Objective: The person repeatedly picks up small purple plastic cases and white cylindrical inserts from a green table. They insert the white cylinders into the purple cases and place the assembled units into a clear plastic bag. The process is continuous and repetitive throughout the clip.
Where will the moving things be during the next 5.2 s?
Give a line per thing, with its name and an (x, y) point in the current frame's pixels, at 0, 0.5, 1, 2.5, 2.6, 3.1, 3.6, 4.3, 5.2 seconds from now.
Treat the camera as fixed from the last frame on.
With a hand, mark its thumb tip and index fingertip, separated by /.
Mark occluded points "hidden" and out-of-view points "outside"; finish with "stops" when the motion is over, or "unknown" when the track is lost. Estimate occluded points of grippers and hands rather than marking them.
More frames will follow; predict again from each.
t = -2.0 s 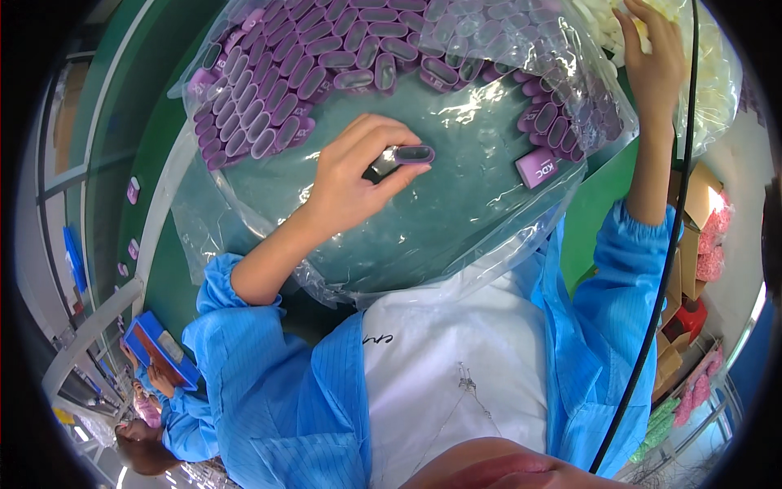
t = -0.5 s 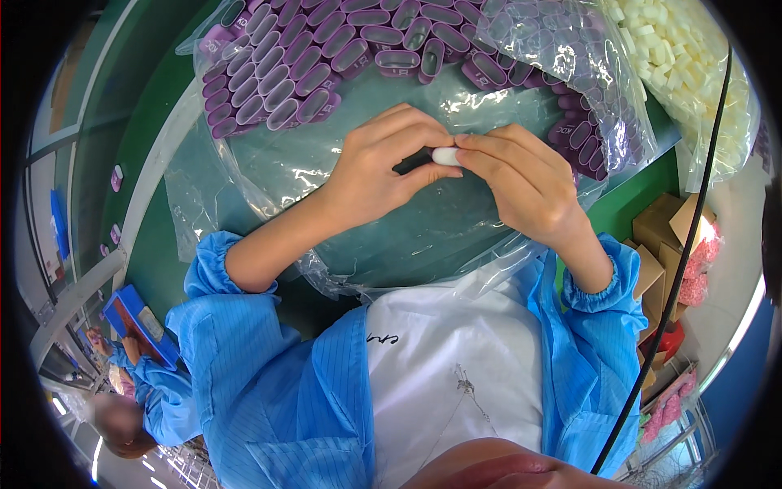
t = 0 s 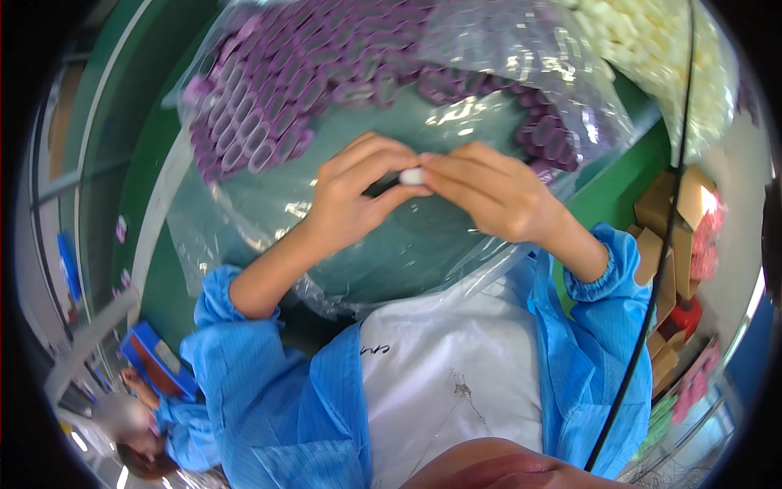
purple plastic case: (412, 175) (131, 151) (143, 173) (138, 258) stops
purple plastic case: hidden hidden hidden (403, 174) (403, 173) (406, 178) (407, 185) (405, 194) (412, 215)
left hand: (423, 191)/(417, 166) (129, 161)/(121, 161) (140, 173)/(143, 157) (392, 183)/(402, 160) (396, 188)/(404, 163) (405, 198)/(406, 169) (412, 200)/(408, 171) (408, 205)/(409, 177) (413, 223)/(421, 195)
right hand: (452, 196)/(435, 171) (611, 44)/(619, 39) (609, 51)/(611, 42) (427, 194)/(426, 179) (426, 197)/(420, 180) (427, 212)/(417, 191) (444, 211)/(424, 183) (440, 213)/(439, 203) (441, 224)/(439, 214)

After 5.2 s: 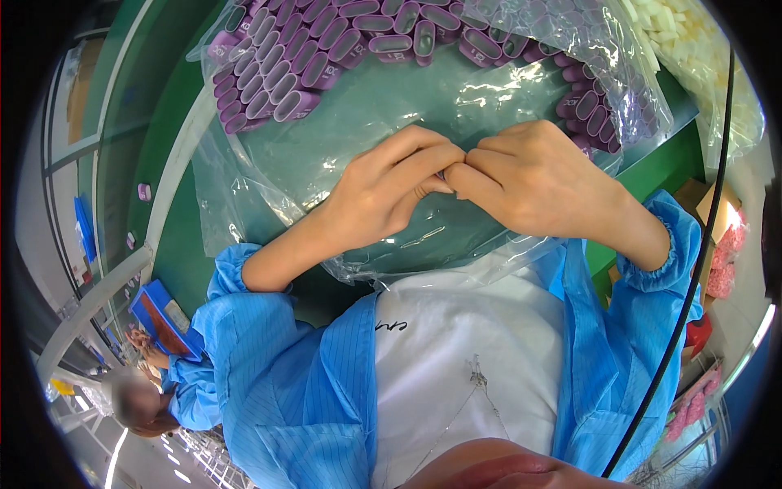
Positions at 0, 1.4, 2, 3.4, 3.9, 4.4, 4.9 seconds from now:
purple plastic case: (445, 177) (440, 128) (477, 115) (390, 92) (158, 103) (155, 125) (155, 125)
white insert: hidden (460, 132) (499, 118) (401, 86) (158, 100) (157, 116) (157, 116)
purple plastic case: (296, 106) (296, 106) (296, 106) (296, 106) (296, 106) (298, 104) (453, 134)
left hand: (444, 187)/(455, 157) (436, 157)/(452, 123) (410, 150)/(414, 98) (334, 105)/(323, 72) (148, 105)/(144, 95) (306, 124)/(282, 114) (448, 157)/(454, 102)
right hand: (474, 189)/(474, 178) (471, 164)/(470, 144) (452, 154)/(471, 122) (494, 160)/(518, 132) (663, 21)/(668, 18) (661, 14)/(670, 17) (500, 155)/(503, 126)

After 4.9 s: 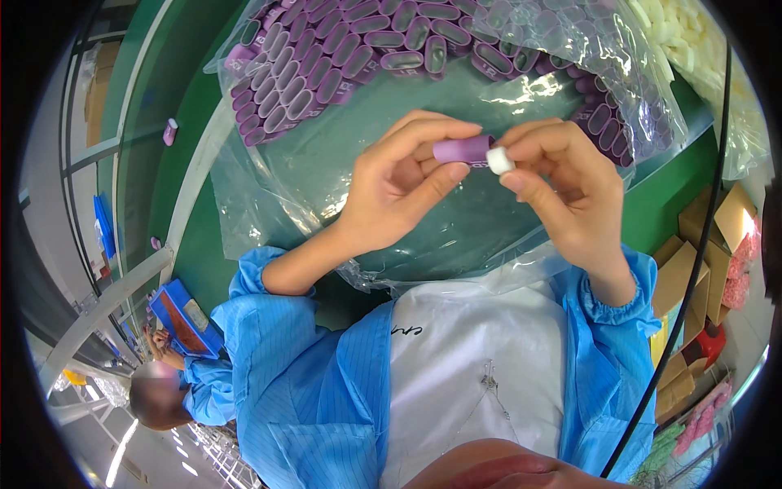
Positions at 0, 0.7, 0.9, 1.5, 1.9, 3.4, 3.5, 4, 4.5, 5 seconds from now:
purple plastic case: (462, 150) (471, 155) (470, 159) (477, 162) (481, 161) hidden (150, 215) stops
white insert: (500, 160) (465, 166) (468, 170) (474, 173) (476, 172) hidden hidden hidden hidden hidden
purple plastic case: (303, 105) (303, 105) (303, 105) (303, 105) (303, 105) (303, 105) (303, 105) (352, 166) (430, 160) (420, 159)
white insert: hidden hidden hidden hidden hidden hidden hidden (435, 135) (436, 153) (425, 155)
left hand: (459, 172)/(463, 118) (469, 175)/(474, 148) (466, 175)/(477, 152) (466, 180)/(480, 155) (462, 178)/(478, 152) (222, 107)/(211, 93) (299, 113)/(275, 95) (382, 169)/(361, 140) (439, 163)/(426, 137) (439, 162)/(427, 138)
right hand: (508, 170)/(511, 142) (486, 187)/(474, 165) (495, 198)/(483, 168) (494, 193)/(488, 167) (506, 196)/(502, 167) (670, 22)/(684, 23) (682, 27)/(696, 35) (448, 147)/(437, 123) (458, 158)/(434, 143) (449, 155)/(424, 151)

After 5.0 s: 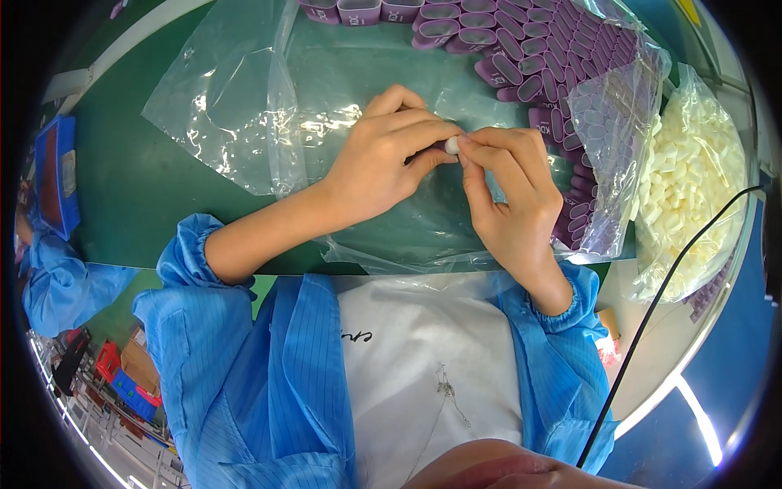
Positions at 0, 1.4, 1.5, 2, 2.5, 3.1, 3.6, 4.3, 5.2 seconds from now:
purple plastic case: (445, 145) (453, 151) (453, 152) outside hidden hidden hidden hidden hidden
purple plastic case: (499, 70) (499, 70) (499, 70) (499, 70) (499, 61) (461, 152) (450, 145) (452, 149) hidden
white insert: hidden hidden hidden hidden (675, 187) (494, 155) (465, 149) (469, 156) hidden
left hand: (442, 157)/(456, 133) (439, 161)/(465, 140) (442, 164)/(462, 143) outside (473, 85)/(500, 66) (453, 168)/(459, 144) (456, 162)/(462, 140) (460, 165)/(465, 145) outside
right hand: (467, 160)/(464, 144) (467, 185)/(460, 152) (469, 186)/(463, 156) (665, 175)/(665, 172) (668, 183)/(676, 183) (504, 169)/(503, 157) (477, 165)/(477, 146) (490, 177)/(488, 153) (668, 193)/(669, 190)

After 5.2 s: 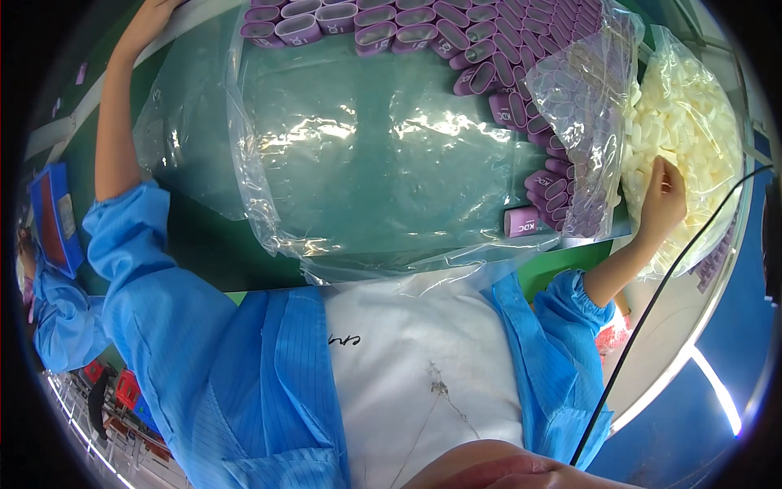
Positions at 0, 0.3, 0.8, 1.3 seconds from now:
purple plastic case: (375, 38) (375, 38) (375, 70) (406, 135)
left hand: outside outside (368, 86)/(368, 64) (403, 153)/(410, 125)
right hand: (658, 165)/(659, 162) (638, 169)/(641, 166) (628, 185)/(634, 179) (605, 157)/(623, 152)

